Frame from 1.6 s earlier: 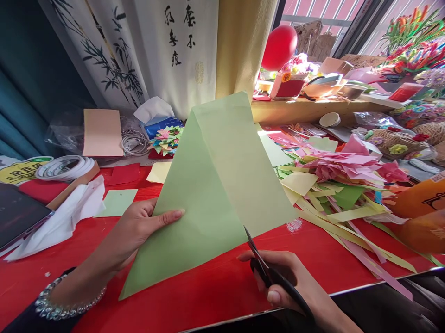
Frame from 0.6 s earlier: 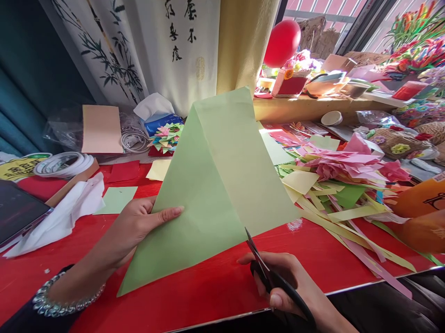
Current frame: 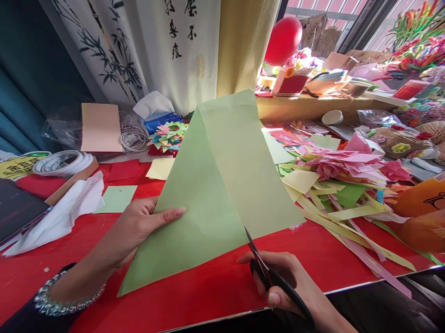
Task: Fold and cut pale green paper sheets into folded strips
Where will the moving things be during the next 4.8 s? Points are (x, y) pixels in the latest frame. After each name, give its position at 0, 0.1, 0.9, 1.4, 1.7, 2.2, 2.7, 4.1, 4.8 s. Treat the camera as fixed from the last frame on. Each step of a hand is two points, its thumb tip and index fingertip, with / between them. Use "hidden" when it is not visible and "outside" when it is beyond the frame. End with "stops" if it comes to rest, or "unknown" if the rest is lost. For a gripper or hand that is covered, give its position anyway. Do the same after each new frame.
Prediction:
pale green paper sheet: (200, 211) (200, 211) (201, 217) (202, 222) (202, 218) (203, 221) (205, 224) (208, 230) (209, 237)
black-handled scissors: (268, 272) (267, 271) (265, 269) (264, 266) (260, 262) (263, 265) (262, 265) (264, 263) (263, 259)
right hand: (269, 294)/(243, 262) (267, 295)/(244, 266) (257, 289)/(242, 270) (253, 281)/(242, 269) (247, 276)/(242, 265) (252, 279)/(260, 283) (250, 276)/(251, 277) (242, 276)/(252, 275) (248, 271)/(243, 266)

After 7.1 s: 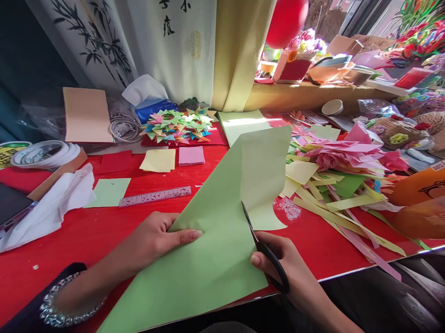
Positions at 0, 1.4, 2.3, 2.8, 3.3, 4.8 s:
pale green paper sheet: (211, 247) (218, 259) (220, 263) (221, 265) (223, 268) (229, 269)
black-handled scissors: (261, 246) (262, 241) (263, 239) (263, 236) (263, 232) (260, 219)
left hand: (206, 232)/(204, 237) (215, 245)/(210, 249) (219, 248)/(214, 254) (219, 251)/(219, 252) (218, 255)/(221, 254) (222, 261)/(228, 259)
right hand: (243, 264)/(237, 250) (247, 249)/(237, 243) (248, 246)/(240, 240) (248, 244)/(244, 239) (247, 238)/(245, 237) (246, 225)/(243, 222)

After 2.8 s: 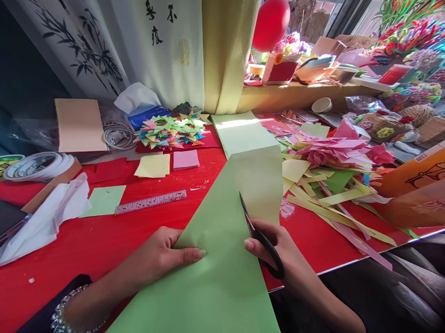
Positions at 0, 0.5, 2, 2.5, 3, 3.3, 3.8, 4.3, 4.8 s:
pale green paper sheet: (212, 265) (215, 268) (220, 269) (222, 269) (222, 270) (223, 271) (221, 270) (180, 270) (183, 281)
black-handled scissors: (257, 235) (257, 231) (254, 218) (254, 214) (253, 211) (253, 209) (247, 200) (296, 177) (235, 165)
left hand: (212, 252)/(214, 253) (211, 256)/(216, 255) (215, 261)/(223, 259) (216, 265)/(224, 260) (217, 264)/(224, 263) (219, 271)/(225, 268) (217, 268)/(220, 267) (180, 235)/(183, 208) (163, 243)/(162, 243)
right hand: (239, 243)/(237, 239) (238, 238)/(238, 237) (235, 225)/(235, 223) (234, 223)/(244, 225) (232, 220)/(247, 224) (232, 217)/(246, 222) (233, 205)/(249, 216) (274, 178)/(263, 178) (239, 171)/(235, 162)

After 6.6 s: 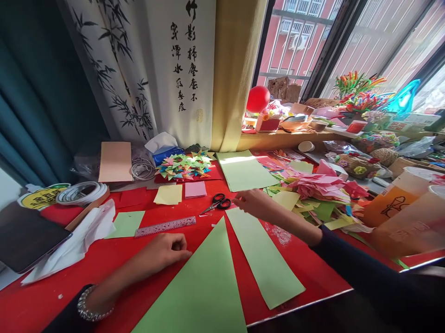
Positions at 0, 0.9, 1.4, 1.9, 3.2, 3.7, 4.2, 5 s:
pale green paper sheet: (206, 290) (225, 282) hidden hidden (210, 212) (209, 228) (205, 219) (206, 221)
left hand: (193, 251)/(182, 256) (197, 236)/(205, 234) (196, 230)/(203, 218) (211, 312)/(215, 234) (184, 218)/(182, 203) (173, 224)/(179, 206) (179, 218)/(177, 213) (177, 229)/(186, 213)
right hand: (235, 200)/(239, 205) (216, 232)/(201, 220) unknown

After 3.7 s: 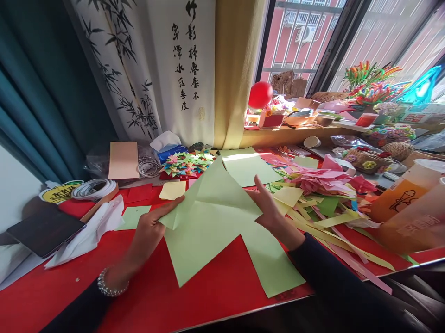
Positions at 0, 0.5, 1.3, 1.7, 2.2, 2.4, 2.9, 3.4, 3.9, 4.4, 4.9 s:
pale green paper sheet: (207, 217) (205, 210) (205, 211) (227, 231) (217, 261) (219, 263) (220, 268) (218, 268) (222, 268) (220, 267) (215, 271)
left hand: (176, 217)/(181, 200) (180, 211)/(179, 206) (179, 221)/(187, 206) (198, 260)/(204, 208) (199, 220)/(197, 209) (201, 221)/(197, 210) (201, 217)/(197, 208) (198, 215)/(196, 212) (191, 211)/(193, 213) (192, 214)/(191, 215) (187, 210)/(172, 192)
right hand: (251, 177)/(227, 192) (232, 202)/(229, 203) (249, 177)/(225, 187) (234, 192)/(229, 194) (221, 206)/(229, 214) (223, 202)/(226, 212) (220, 205)/(220, 214) (221, 207)/(225, 214) (222, 204)/(233, 214) (220, 209)/(227, 214) (178, 211)/(181, 215)

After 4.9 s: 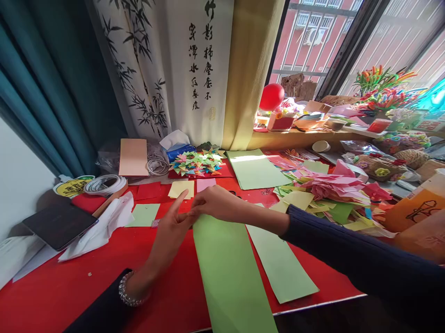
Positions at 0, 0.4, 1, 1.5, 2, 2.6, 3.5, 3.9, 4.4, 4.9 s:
pale green paper sheet: (229, 273) (212, 264) (219, 206) (223, 190) (213, 249) (210, 260) (217, 263) (215, 265) (215, 269) (215, 230)
left hand: (202, 210)/(185, 191) (199, 208)/(183, 190) (206, 214)/(196, 201) (207, 219)/(201, 231) (192, 203)/(194, 201) (205, 211)/(195, 201) (203, 212)/(200, 207) (199, 209)/(200, 210) (202, 211)/(202, 213) (202, 210)/(200, 216)
right hand: (192, 211)/(195, 214) (189, 196)/(192, 201) (208, 155)/(210, 159) (213, 140)/(215, 144) (249, 167)/(245, 178) (224, 206)/(222, 212) (225, 208)/(243, 216) (224, 209)/(237, 219) (198, 208)/(196, 209) (202, 170)/(204, 175)

